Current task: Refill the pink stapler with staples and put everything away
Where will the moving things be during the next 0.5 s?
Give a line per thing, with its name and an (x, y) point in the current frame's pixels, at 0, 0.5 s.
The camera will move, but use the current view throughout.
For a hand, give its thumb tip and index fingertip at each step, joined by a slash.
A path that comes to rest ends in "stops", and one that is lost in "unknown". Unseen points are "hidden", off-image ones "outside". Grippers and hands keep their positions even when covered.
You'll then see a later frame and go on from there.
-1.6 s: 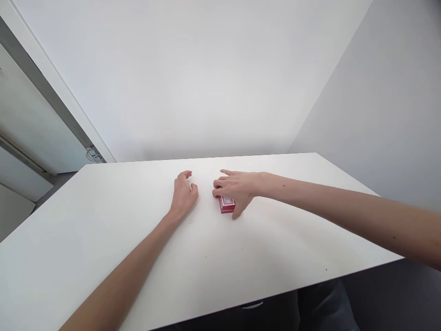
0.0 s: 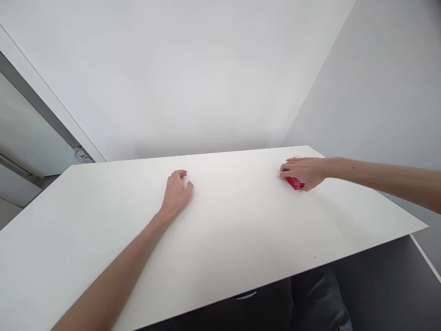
pink stapler: (295, 166) (304, 168)
right hand: (299, 190)/(289, 183) (253, 212)/(242, 195)

